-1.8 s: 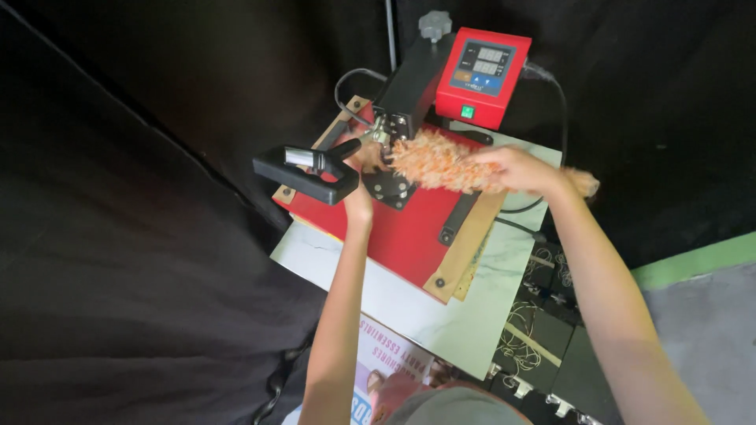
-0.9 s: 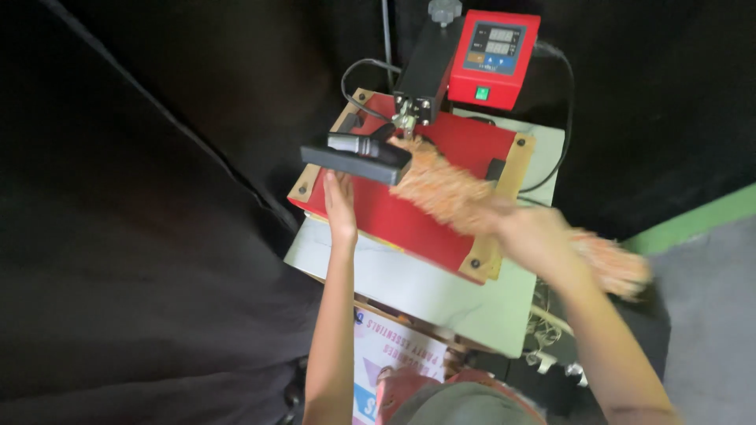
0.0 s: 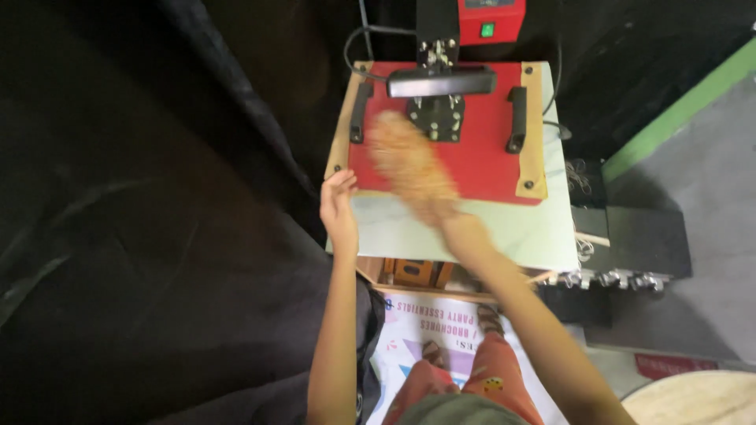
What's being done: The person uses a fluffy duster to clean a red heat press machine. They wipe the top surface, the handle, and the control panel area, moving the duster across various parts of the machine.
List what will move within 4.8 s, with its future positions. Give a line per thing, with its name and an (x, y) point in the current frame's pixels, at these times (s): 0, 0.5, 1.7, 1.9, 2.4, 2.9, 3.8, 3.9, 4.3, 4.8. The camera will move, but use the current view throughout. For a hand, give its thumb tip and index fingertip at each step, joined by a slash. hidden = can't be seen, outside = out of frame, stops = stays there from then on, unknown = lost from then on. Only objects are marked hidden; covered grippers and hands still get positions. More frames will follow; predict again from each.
fluffy orange duster: (435, 201) (419, 195) (386, 95) (383, 101) (397, 101) (422, 135) (398, 140) (397, 137) (392, 104) (380, 80)
black platen cable: (348, 41) (348, 41) (402, 14) (398, 14) (388, 26) (378, 39) (433, 21) (426, 11) (424, 23) (397, 19)
left hand: (339, 186)/(344, 172) (341, 178)/(340, 163) (340, 38)/(360, 41) (338, 33)/(352, 44) (339, 30)/(363, 34) (371, 69)/(368, 61) (433, 69)/(428, 57) (436, 69)/(433, 59) (436, 87)/(428, 76) (400, 78)/(377, 46)
right hand: (448, 226)/(439, 200) (403, 185)/(411, 153) (391, 102)/(393, 84) (388, 97)/(396, 79) (394, 102)/(402, 107) (406, 127)/(418, 112) (386, 142)/(387, 119) (383, 140)/(385, 121) (388, 119)/(393, 96) (386, 84)/(383, 67)

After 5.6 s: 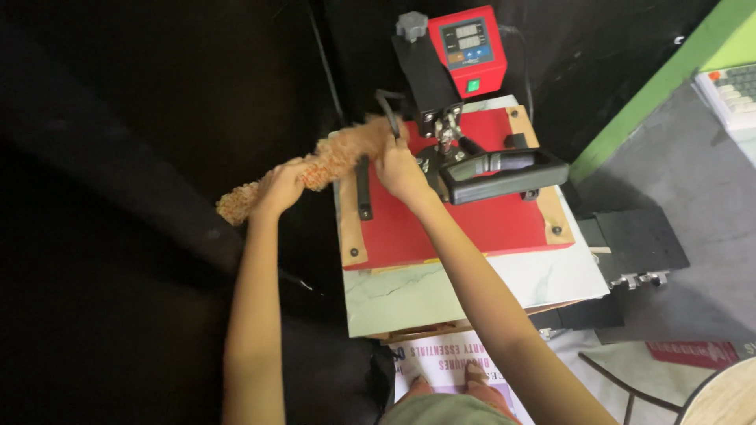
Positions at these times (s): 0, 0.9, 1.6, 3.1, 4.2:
fluffy orange duster: (310, 172) (311, 172) (342, 250) (376, 195) (418, 211)
black platen cable: (382, 98) (389, 95) (255, 159) stops
left hand: (301, 177)/(316, 160) (309, 187)/(315, 165) (352, 271)/(342, 238) (270, 207)/(270, 195) (323, 224)/(300, 205)
right hand: (380, 157)/(391, 132) (379, 159)/(393, 128) (365, 204)/(367, 169) (381, 210)/(379, 198) (415, 219)/(416, 209)

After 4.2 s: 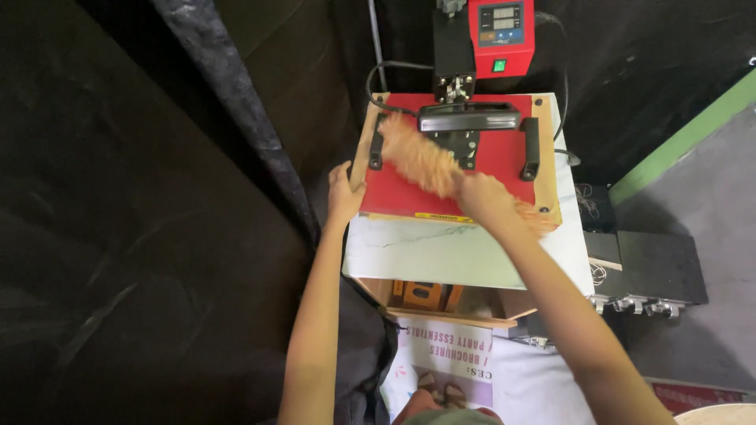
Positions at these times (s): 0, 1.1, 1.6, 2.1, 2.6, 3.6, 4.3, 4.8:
fluffy orange duster: (461, 184) (440, 195) (481, 222) (440, 201) (466, 187) (438, 191) (462, 180) (433, 190)
left hand: (365, 182)/(347, 160) (354, 167)/(348, 161) (363, 181)/(352, 170) (352, 175)/(350, 176) (328, 170)/(336, 166) (318, 166)/(322, 160) (327, 166)/(332, 161) (336, 160)/(344, 158)
right hand: (456, 191)/(459, 183) (443, 202)/(434, 187) (481, 233)/(473, 206) (450, 206)/(444, 197) (474, 211)/(466, 187) (455, 203)/(438, 184) (472, 192)/(460, 174) (443, 199)/(432, 185)

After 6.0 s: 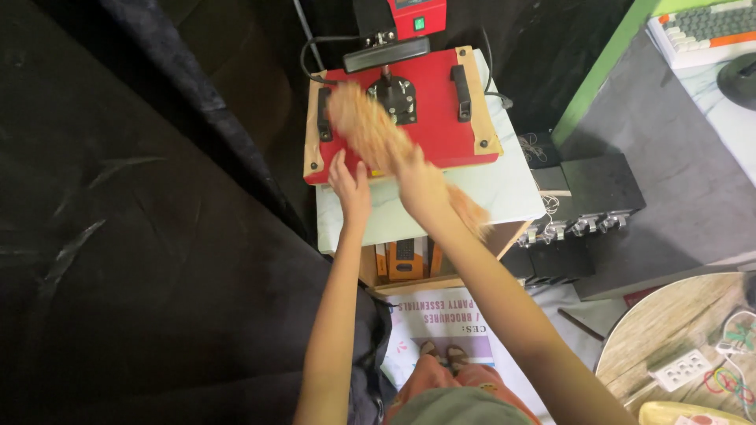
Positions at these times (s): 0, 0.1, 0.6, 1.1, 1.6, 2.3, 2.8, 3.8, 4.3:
fluffy orange duster: (402, 159) (388, 141) (461, 179) (475, 134) (443, 188) (382, 246) (491, 249) (501, 195) (483, 186)
red heat press platen with handle: (396, 111) (396, 111) (396, 111) (396, 111) (396, 111) (396, 111) (396, 111) (371, 122) (387, 119)
left hand: (362, 164)/(342, 149) (367, 165)/(347, 149) (394, 171)/(393, 162) (404, 170)/(403, 157) (403, 190)/(402, 175) (323, 215)/(322, 208) (349, 191)/(348, 183) (332, 95)/(319, 83) (400, 105)/(385, 75)
right hand: (409, 176)/(392, 139) (388, 159)/(384, 135) (469, 203)/(460, 182) (469, 154)/(477, 121) (445, 209)/(441, 193) (393, 263)/(385, 247) (494, 255)/(492, 235) (509, 212)/(513, 189) (486, 204)/(487, 181)

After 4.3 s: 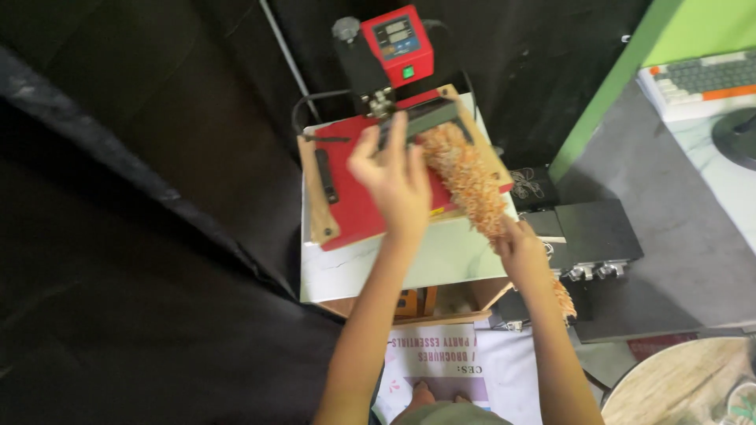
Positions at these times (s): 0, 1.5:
fluffy orange duster: (496, 221) (453, 189)
red heat press platen with handle: (399, 159) (421, 139)
left hand: (413, 146)/(399, 118) (495, 148)/(488, 108)
right hand: (500, 239)/(501, 216) (463, 206)/(467, 202)

